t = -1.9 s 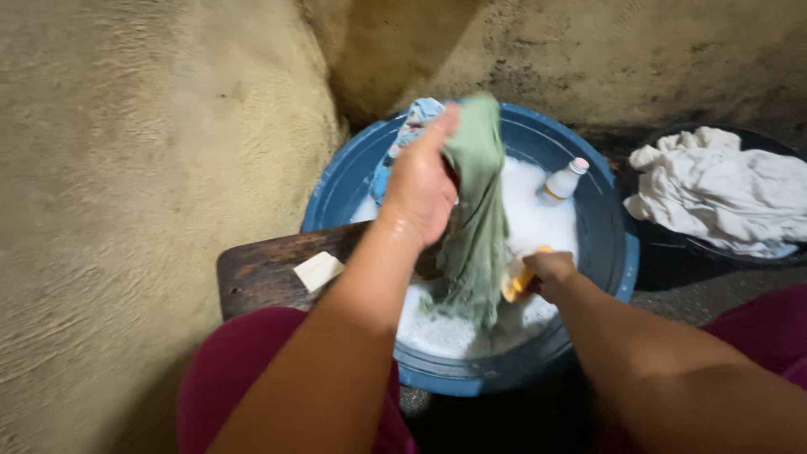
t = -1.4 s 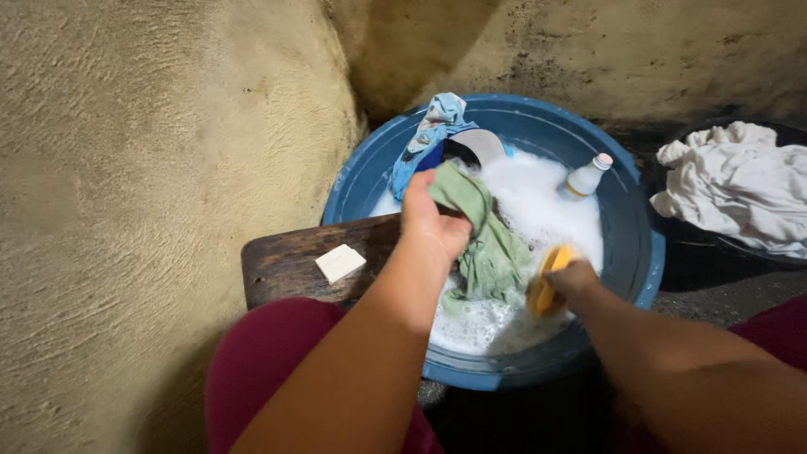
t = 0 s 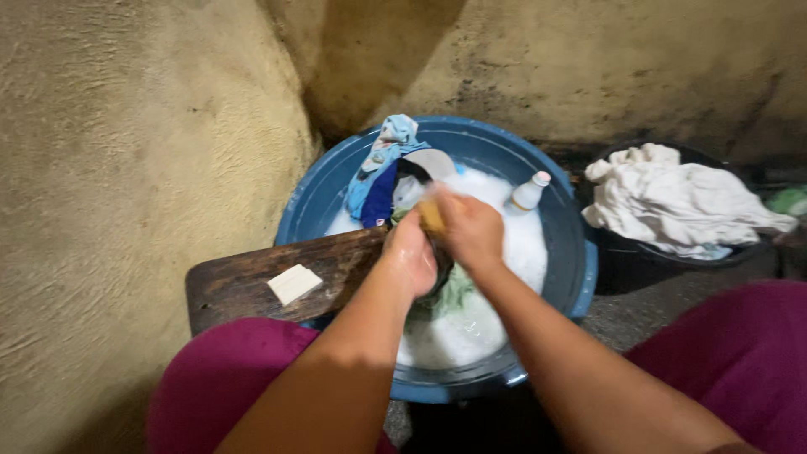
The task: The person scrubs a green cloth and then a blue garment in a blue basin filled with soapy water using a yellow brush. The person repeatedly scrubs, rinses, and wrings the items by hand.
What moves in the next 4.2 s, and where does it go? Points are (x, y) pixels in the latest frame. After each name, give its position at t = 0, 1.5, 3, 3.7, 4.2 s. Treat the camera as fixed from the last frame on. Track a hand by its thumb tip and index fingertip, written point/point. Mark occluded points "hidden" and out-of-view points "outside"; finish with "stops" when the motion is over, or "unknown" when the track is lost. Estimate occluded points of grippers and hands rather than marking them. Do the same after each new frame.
green cloth: (448, 288) (450, 263) (450, 322) (441, 259) (435, 270)
yellow scrub brush: (431, 216) (530, 230) (400, 197) (507, 249) (512, 261)
left hand: (420, 201)/(446, 200) (463, 215)/(468, 220) (448, 194)/(484, 192) (410, 183)/(441, 186) (454, 247)/(451, 239)
right hand: (441, 196)/(442, 204) (485, 188)/(477, 197) (430, 154)/(439, 179) (483, 189)/(481, 178) (461, 224)/(454, 228)

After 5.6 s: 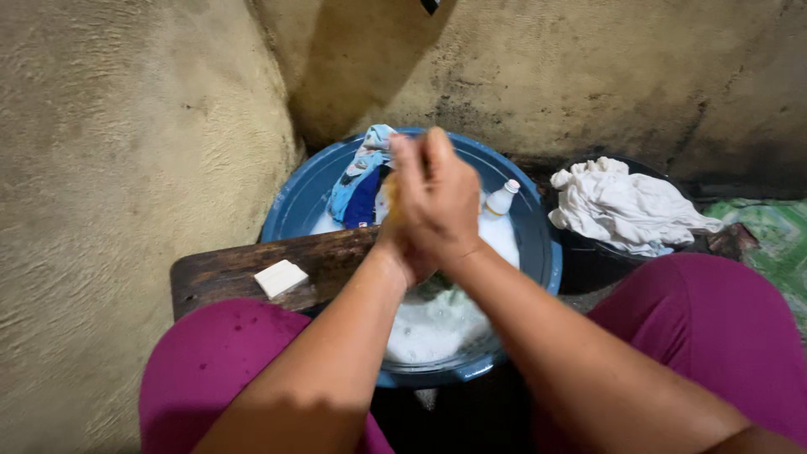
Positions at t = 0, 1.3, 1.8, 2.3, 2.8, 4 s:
green cloth: (444, 295) (446, 259) (443, 234) (464, 258) (447, 256) (454, 256)
yellow scrub brush: (391, 192) (502, 237) (505, 201) (497, 185) (505, 231) (537, 232)
left hand: (434, 177)/(461, 180) (454, 227)/(458, 226) (472, 253)/(467, 267) (458, 190)/(492, 200) (420, 180)/(451, 190) (421, 182)/(461, 185)
right hand: (423, 154)/(433, 172) (446, 202)/(441, 210) (427, 160)/(435, 171) (490, 136)/(488, 162) (465, 183)/(469, 177) (461, 167)/(461, 171)

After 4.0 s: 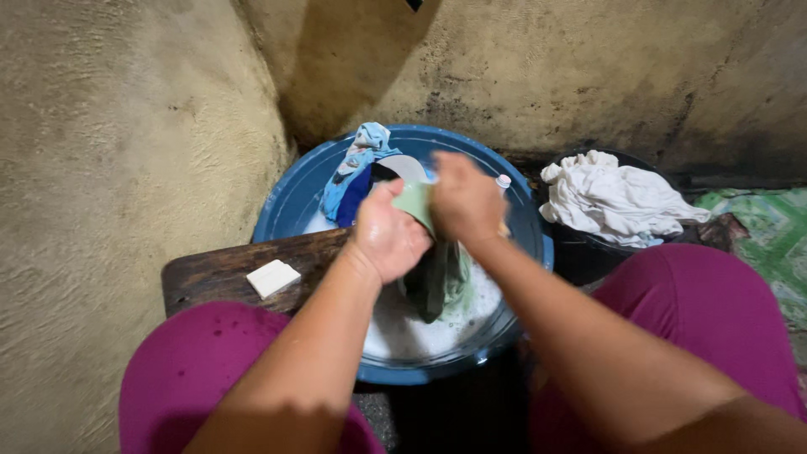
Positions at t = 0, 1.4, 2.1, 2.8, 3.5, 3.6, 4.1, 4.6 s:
green cloth: (436, 252) (419, 235) (427, 268) (416, 198) (462, 271) (462, 262) (416, 236) (438, 266)
yellow scrub brush: (501, 227) (464, 301) (399, 171) (439, 318) stops
left hand: (401, 179)/(442, 180) (373, 197)/(401, 198) (400, 196)/(423, 194) (334, 121)/(399, 122) (406, 201)/(428, 213) (407, 198)/(427, 209) (391, 173)/(416, 187) (380, 198)/(409, 204)
right hand: (441, 163)/(441, 166) (469, 287)/(475, 297) (422, 162)/(417, 188) (449, 210)/(449, 231) (403, 188)/(396, 197) (399, 196)/(395, 201) (433, 222)/(424, 221) (364, 214)/(386, 227)

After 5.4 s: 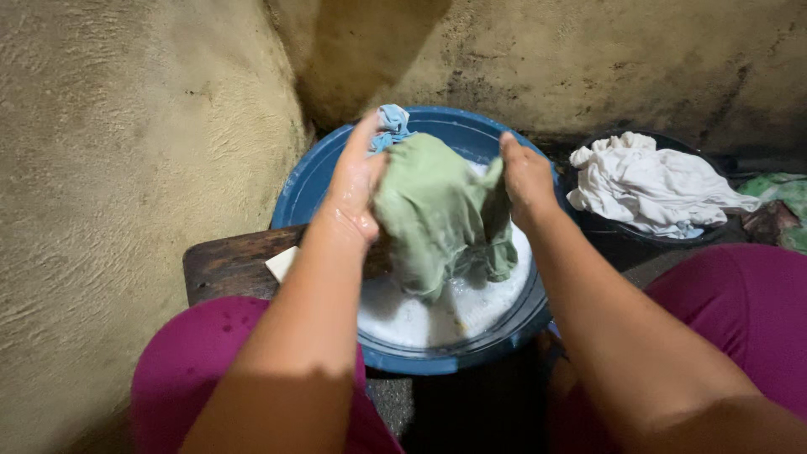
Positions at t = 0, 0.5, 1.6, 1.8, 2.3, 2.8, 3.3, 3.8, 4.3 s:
green cloth: (439, 212) (433, 266) (469, 246) (447, 251) (451, 226) (446, 251) (407, 205) (441, 208) (437, 264)
left hand: (376, 128)/(421, 151) (404, 231)/(419, 243) (417, 191)/(436, 198) (432, 198)/(444, 207) (394, 126)/(436, 165) (430, 187)/(444, 195) (393, 159)/(418, 162) (420, 200)/(441, 208) (378, 229)/(371, 233)
right hand: (511, 142)/(504, 163) (462, 219)/(464, 220) (381, 204)/(407, 220) (442, 167)/(445, 185) (489, 175)/(476, 198) (448, 222)/(451, 214) (384, 224)/(403, 199) (424, 206)/(425, 214) (504, 219)/(522, 225)

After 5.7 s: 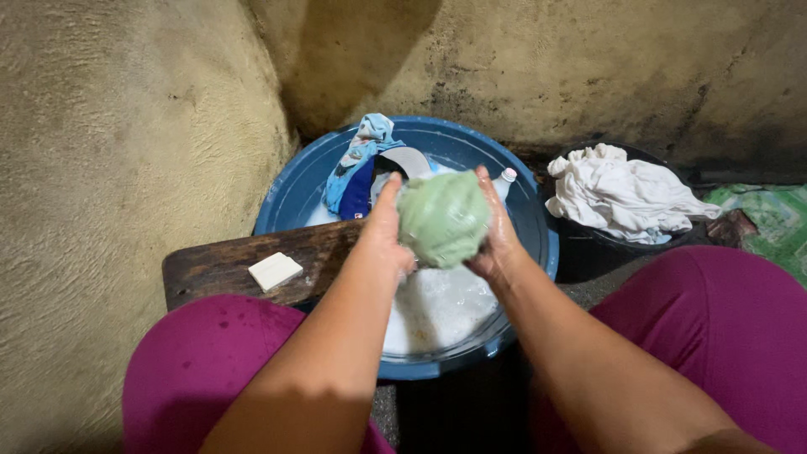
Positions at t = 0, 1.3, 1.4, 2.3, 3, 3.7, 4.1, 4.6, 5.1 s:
green cloth: (443, 218) (473, 214) (460, 193) (649, 118) (661, 141) (647, 141) (649, 151) stops
dark wooden board: (284, 266) (284, 266) (284, 266) (284, 266) (284, 266) (284, 266) (284, 266) (322, 254) (311, 247)
left hand: (401, 175)/(434, 187) (476, 190)/(459, 168) (439, 148)/(442, 157) (487, 160)/(488, 174) (495, 176)/(490, 182) (479, 190)/(472, 201) (431, 183)/(418, 187) (357, 185)/(348, 189) (352, 175)/(339, 183)
right hand: (480, 171)/(444, 185) (444, 176)/(435, 176) (443, 149)/(435, 161) (721, 97)/(690, 96) (689, 143)/(734, 146) (643, 152)/(670, 144) (518, 159)/(518, 154) (430, 229)/(430, 230) (361, 181)/(375, 178)

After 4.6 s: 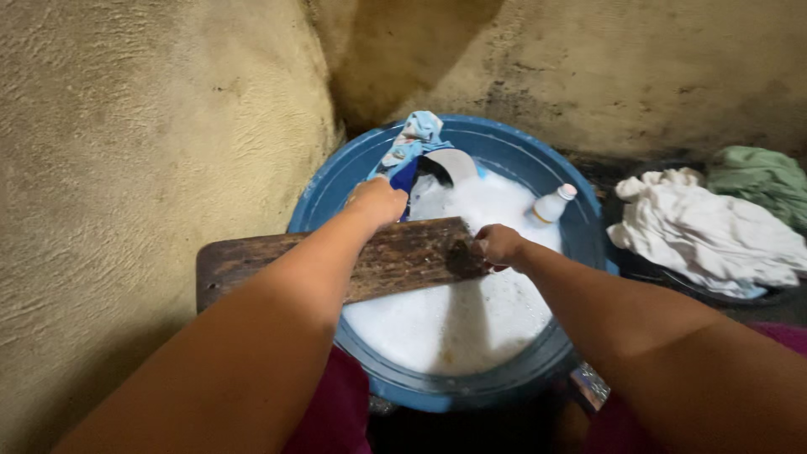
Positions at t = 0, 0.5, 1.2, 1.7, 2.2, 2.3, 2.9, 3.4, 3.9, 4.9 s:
yellow scrub brush: (446, 357) (446, 357) (446, 357) (446, 357) (446, 357) (446, 357) (446, 357) (446, 357) (470, 328) (491, 258)
dark blue cap: (426, 179) (441, 177) (440, 174) (468, 230) (500, 279) (487, 291) (477, 295) (486, 200) (442, 236) (451, 243)
dark wooden board: (353, 265) (331, 271) stops
left hand: (397, 195)/(387, 197) (394, 182)/(379, 189) (389, 185)/(382, 191) (425, 229)/(442, 233) (451, 296)/(442, 277) (446, 310)/(439, 285) (449, 323)/(438, 308) (459, 208)/(461, 202) (421, 249)/(421, 243) (436, 250)/(445, 247)
right hand: (475, 245)/(475, 245) (404, 184)/(421, 180) (424, 136)/(410, 141) (471, 204)/(451, 213) (514, 304)/(576, 266) (495, 329)/(528, 268) (471, 328)/(466, 319) (521, 292)/(517, 297) (484, 337)/(494, 323) (497, 242)/(498, 272)

